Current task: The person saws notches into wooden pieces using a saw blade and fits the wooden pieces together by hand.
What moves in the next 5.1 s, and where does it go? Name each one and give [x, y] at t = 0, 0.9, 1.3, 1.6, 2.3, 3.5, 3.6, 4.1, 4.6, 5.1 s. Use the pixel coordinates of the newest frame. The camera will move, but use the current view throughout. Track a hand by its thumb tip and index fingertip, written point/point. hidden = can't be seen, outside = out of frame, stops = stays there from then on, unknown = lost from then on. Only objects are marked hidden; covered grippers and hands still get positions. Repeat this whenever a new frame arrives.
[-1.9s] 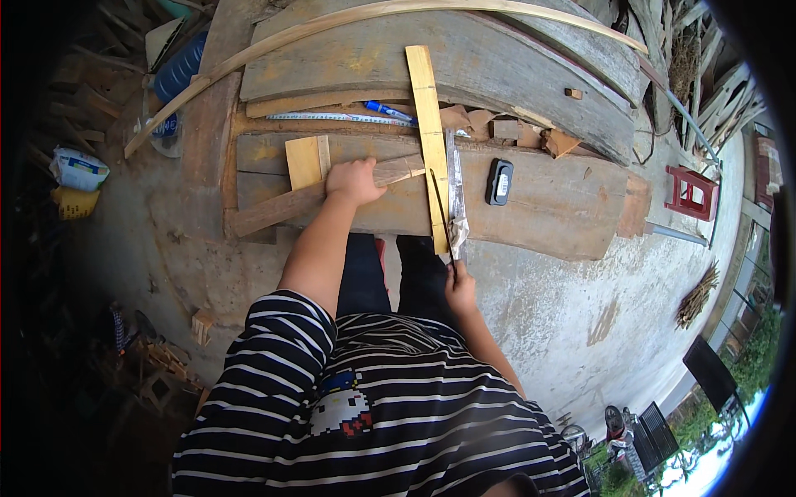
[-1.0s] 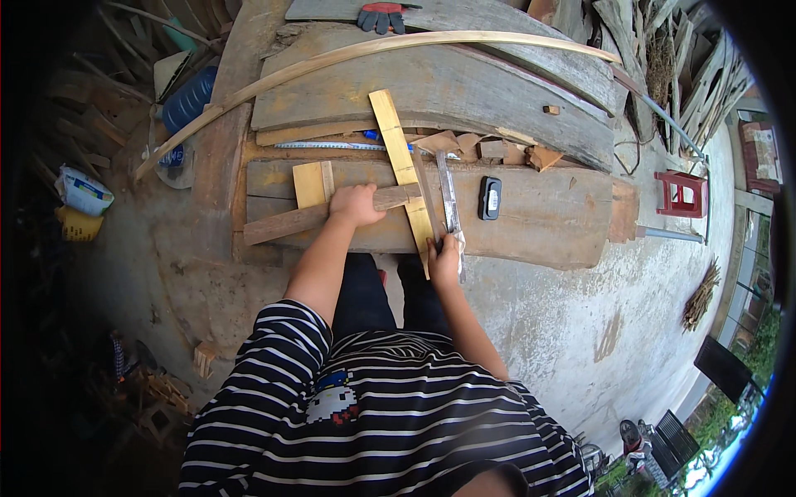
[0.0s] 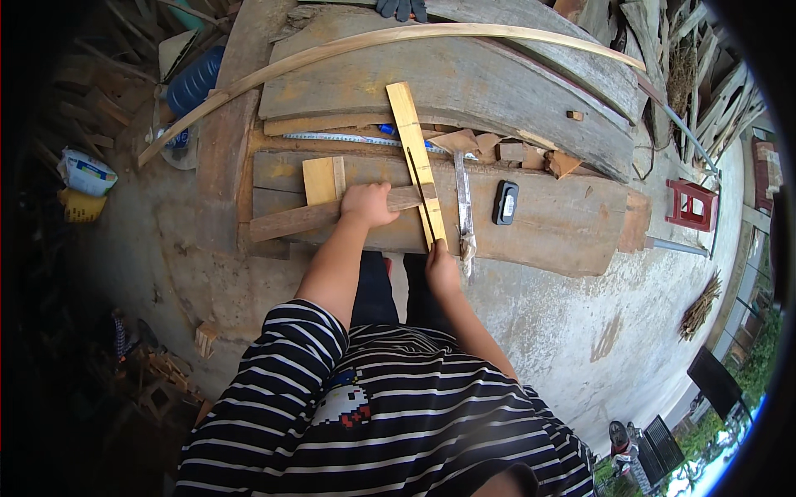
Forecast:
dark saw blade with black handle: [422, 200] [426, 199] [425, 199] [422, 189] [426, 209] [426, 197] [420, 178] [424, 186] [423, 192] [419, 227]
right hand: [432, 248]/[436, 249] [434, 243]/[439, 246] [431, 245]/[433, 250] [430, 234]/[433, 239] [434, 253]/[437, 255] [430, 243]/[431, 250] [429, 230]/[430, 237] [433, 236]/[433, 240] [431, 245]/[431, 249] [425, 257]/[427, 260]

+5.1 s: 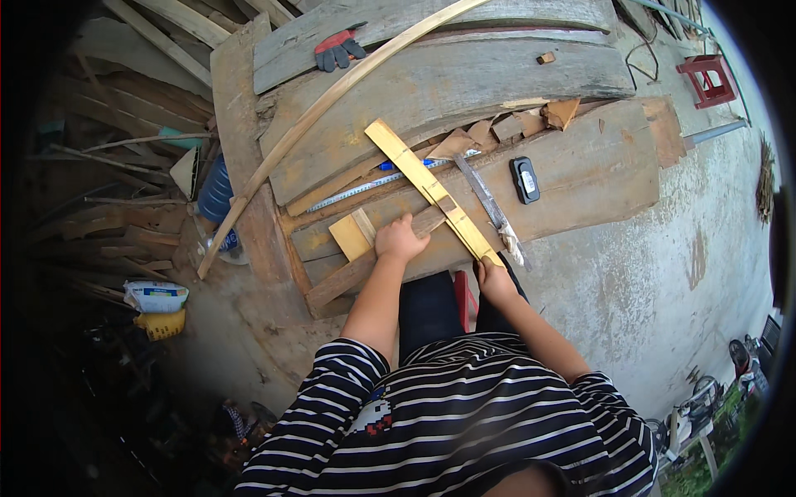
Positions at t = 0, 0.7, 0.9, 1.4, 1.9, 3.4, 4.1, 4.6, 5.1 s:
dark saw blade with black handle: [460, 237] [448, 229] [466, 254] [467, 253] [449, 232] [460, 237] [490, 274] [493, 183] [490, 179]
right hand: [477, 262]/[481, 264] [467, 258]/[471, 260] [481, 271]/[486, 274] [482, 272]/[487, 275] [470, 257]/[474, 260] [476, 255]/[481, 258] [507, 302]/[512, 302] [499, 227]/[512, 220] [467, 224]/[473, 211]

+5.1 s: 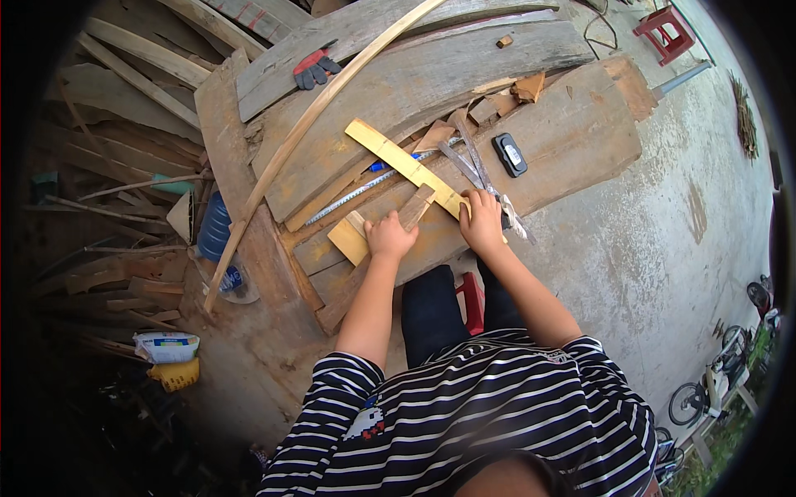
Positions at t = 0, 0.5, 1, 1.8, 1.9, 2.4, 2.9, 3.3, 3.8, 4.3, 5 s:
brown wooden bar: [378, 253] [376, 262] [379, 262] [381, 256] [393, 255] [468, 286] [492, 277] [508, 269] [459, 245] [383, 242] [380, 243]
yellow wooden slat with marks: [428, 181] [395, 160] [418, 175] [424, 183] stops
left hand: [415, 228]/[395, 222] [421, 230]/[400, 225] [421, 233]/[401, 228] [421, 230]/[398, 226] [428, 232]/[412, 235] [448, 251]/[471, 291] [497, 259]/[500, 281] [520, 266]/[517, 255] [482, 222]/[469, 229] [417, 199]/[408, 215] [420, 207]/[414, 215]
right hand: [463, 206]/[466, 193] [395, 138]/[419, 92] [427, 163]/[440, 138] [480, 228]/[485, 222] [477, 227]/[481, 217] [477, 252]/[462, 218] [537, 184]/[506, 204] [558, 156]/[528, 203] [522, 155]/[501, 183] [492, 142]/[517, 119] [416, 179]/[420, 158]

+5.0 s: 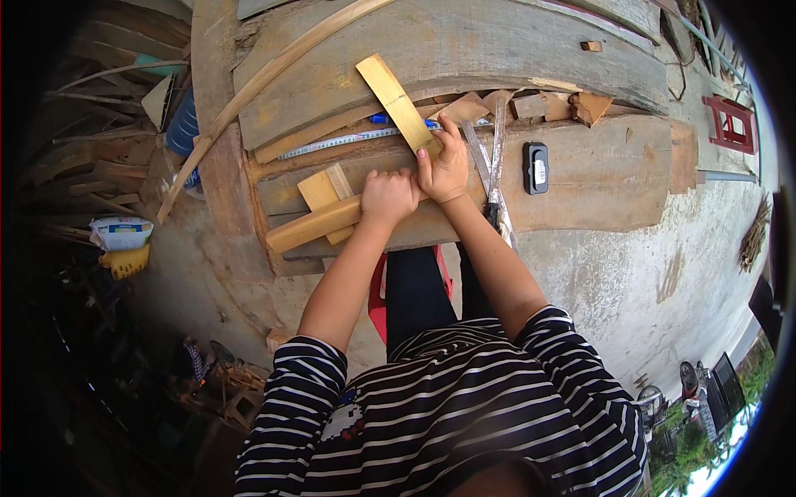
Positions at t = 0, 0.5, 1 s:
dark saw blade with black handle: [498, 153] [495, 153] [481, 145]
left hand: [414, 179]/[403, 184] [404, 169]/[393, 178] [401, 167]/[392, 178]
right hand: [421, 151]/[437, 131] [481, 201]/[499, 193] [485, 212]/[493, 198]

